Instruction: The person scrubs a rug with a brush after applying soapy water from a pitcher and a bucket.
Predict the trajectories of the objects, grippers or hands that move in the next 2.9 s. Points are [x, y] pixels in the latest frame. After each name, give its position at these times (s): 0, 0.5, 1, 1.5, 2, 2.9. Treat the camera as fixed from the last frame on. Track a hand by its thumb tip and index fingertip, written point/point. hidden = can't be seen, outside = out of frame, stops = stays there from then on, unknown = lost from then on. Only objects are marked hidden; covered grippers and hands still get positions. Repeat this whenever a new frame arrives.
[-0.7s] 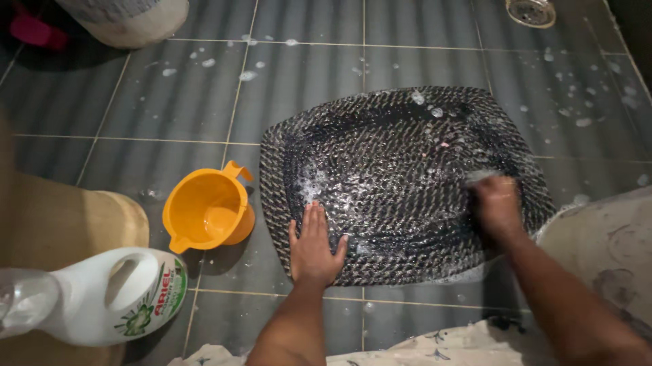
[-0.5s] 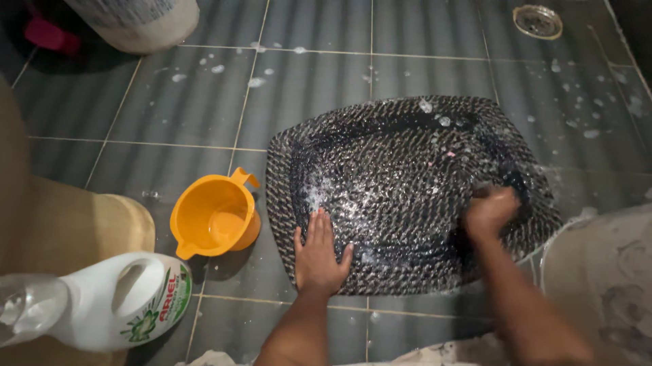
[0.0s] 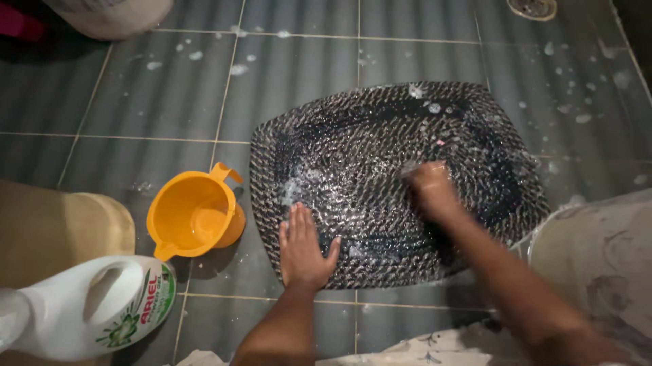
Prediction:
small scrub brush: [416, 173] [389, 168] [482, 150] [473, 154] [474, 151] [419, 132]
left hand: [336, 238]/[303, 206] [335, 235]/[302, 204] [334, 239]/[302, 206] [335, 235]/[303, 203] [337, 235]/[304, 204] [332, 230]/[286, 205]
right hand: [422, 187]/[410, 178] [393, 174]/[384, 170] [472, 166]/[472, 159] [468, 164]/[472, 155] [476, 159]/[475, 148] [416, 142]/[416, 142]

